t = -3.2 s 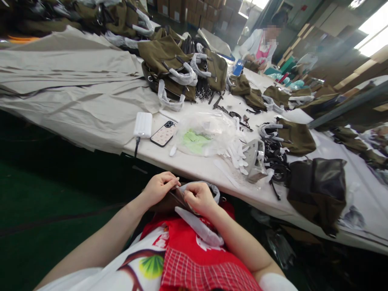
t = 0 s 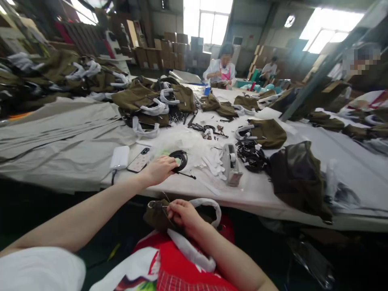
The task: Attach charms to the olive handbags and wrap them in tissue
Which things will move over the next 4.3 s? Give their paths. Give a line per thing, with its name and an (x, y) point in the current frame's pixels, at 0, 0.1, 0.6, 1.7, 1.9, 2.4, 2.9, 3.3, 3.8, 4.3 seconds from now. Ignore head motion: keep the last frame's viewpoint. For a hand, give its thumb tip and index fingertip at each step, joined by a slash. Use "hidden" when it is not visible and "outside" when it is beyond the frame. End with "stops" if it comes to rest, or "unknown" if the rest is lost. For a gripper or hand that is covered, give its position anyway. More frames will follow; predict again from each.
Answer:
olive handbag with wrapped handles: (173, 218) (169, 218) (170, 215) (166, 212) (167, 211) (169, 205) (165, 208) (168, 212) (169, 214) (164, 212)
coiled black shoulder strap: (178, 160) (176, 166) (174, 167) (171, 167) (171, 167) (171, 167) (171, 167) (169, 169) (169, 169) (166, 169)
left hand: (175, 172)/(179, 170) (169, 175)/(175, 174) (175, 193)/(172, 191) (172, 183)/(170, 183) (169, 187)/(173, 183) unknown
right hand: (169, 204)/(168, 210) (165, 205)/(164, 212) (174, 198)/(173, 204) (171, 195)/(170, 200) (168, 196)/(168, 201) (173, 192)/(178, 188) (171, 190)/(170, 194) (172, 196)/(169, 194) (175, 194)/(173, 197) (172, 195)/(170, 197)

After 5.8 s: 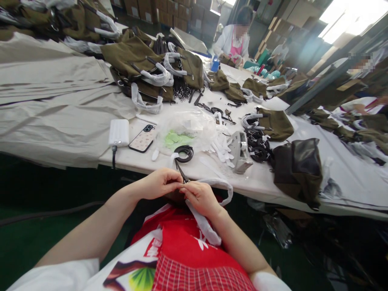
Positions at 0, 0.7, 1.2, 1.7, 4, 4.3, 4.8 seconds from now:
olive handbag with wrapped handles: (183, 199) (181, 188) (179, 191) (179, 191) (180, 178) stops
coiled black shoulder strap: (184, 154) (180, 152) (178, 153) (179, 163) hidden hidden hidden
left hand: (184, 186)/(181, 191) (167, 163)/(164, 168) (175, 153)/(173, 148) (168, 164)/(174, 159) (163, 159)/(162, 157) (164, 157)/(159, 164) unknown
right hand: (182, 191)/(180, 194) (206, 211)/(202, 200) (189, 211)/(187, 209) (180, 211)/(180, 207) (212, 167)/(212, 172) (223, 134)/(220, 136) (211, 120)/(214, 119)

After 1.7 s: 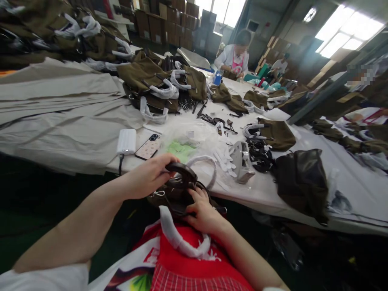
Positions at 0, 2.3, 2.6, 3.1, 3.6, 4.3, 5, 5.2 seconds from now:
olive handbag with wrapped handles: (181, 200) (182, 187) (183, 187) (182, 186) (182, 186) (177, 197) stops
gold charm with metal ring: hidden hidden hidden hidden (229, 121) (207, 211) (205, 203) (205, 202)
left hand: (172, 173)/(178, 168) (167, 168)/(165, 166) (167, 166)/(162, 173) unknown
right hand: (182, 221)/(181, 217) (214, 176)/(214, 181) (225, 144)/(222, 146) (213, 130)/(216, 129) (227, 121)/(227, 123) (205, 204)/(204, 206) (214, 199)/(211, 195) (207, 200)/(206, 204)

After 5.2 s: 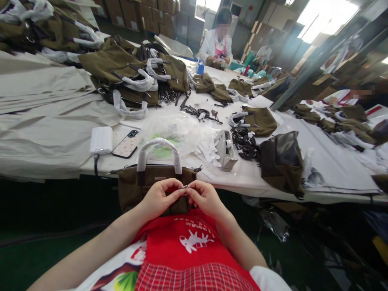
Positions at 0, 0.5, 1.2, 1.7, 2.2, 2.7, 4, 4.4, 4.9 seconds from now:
olive handbag with wrapped handles: (155, 189) (158, 195) (153, 197) (151, 198) (152, 195) hidden (148, 189) stops
gold charm with metal ring: (187, 192) (184, 188) (177, 181) (175, 182) (172, 181) stops
thin translucent tissue strip: hidden hidden hidden hidden (202, 174) (207, 174) (221, 178) (224, 179) (239, 184)
left hand: (186, 191)/(184, 193) (182, 169)/(177, 167) (178, 167)/(173, 169) (173, 171)/(172, 173) (169, 164)/(165, 165) unknown
right hand: (186, 189)/(186, 194) (187, 184)/(187, 191) (176, 177)/(175, 180) (176, 173)/(174, 180) (181, 175)/(179, 178) (211, 181)/(210, 183) (230, 176)/(229, 177) (241, 175)/(238, 176) (267, 187)/(263, 186)

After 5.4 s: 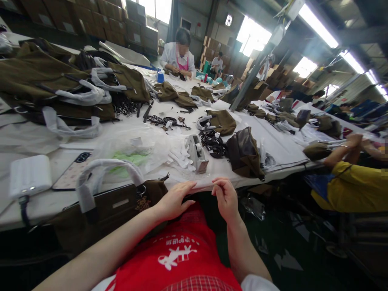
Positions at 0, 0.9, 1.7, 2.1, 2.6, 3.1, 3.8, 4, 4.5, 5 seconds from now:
thin translucent tissue strip: (204, 186) (147, 216) hidden hidden hidden hidden hidden hidden hidden hidden
left hand: (194, 200)/(198, 187) (149, 215)/(151, 224) (144, 203)/(140, 203) (144, 203)/(143, 199) (143, 203)/(143, 199) (139, 198)/(142, 198) (142, 198)/(143, 199) (142, 199)/(143, 200) (141, 200)/(143, 202) (140, 201)/(142, 207)
right hand: (218, 186)/(215, 188) (157, 216)/(151, 218) (153, 194)/(149, 198) (155, 197)/(150, 200) (155, 200)/(149, 202) (150, 197)/(145, 199) (151, 196)/(146, 200) (150, 197)/(146, 201) stops

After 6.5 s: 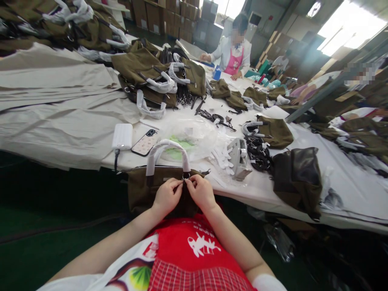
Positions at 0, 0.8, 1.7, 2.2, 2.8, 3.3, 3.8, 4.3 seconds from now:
left hand: (183, 185)/(186, 184) (185, 174)/(185, 179) (187, 180)/(187, 178) (188, 180)/(187, 179) (188, 180)/(189, 180) (188, 173)/(184, 175) (192, 183)/(190, 186) (191, 184)/(189, 188)
right hand: (187, 180)/(188, 182) (189, 174)/(188, 179) (189, 177)/(190, 181) (185, 177)/(183, 177) (187, 177)/(188, 181) (193, 188)/(192, 180) (192, 188)/(187, 190) (190, 189)/(186, 190)

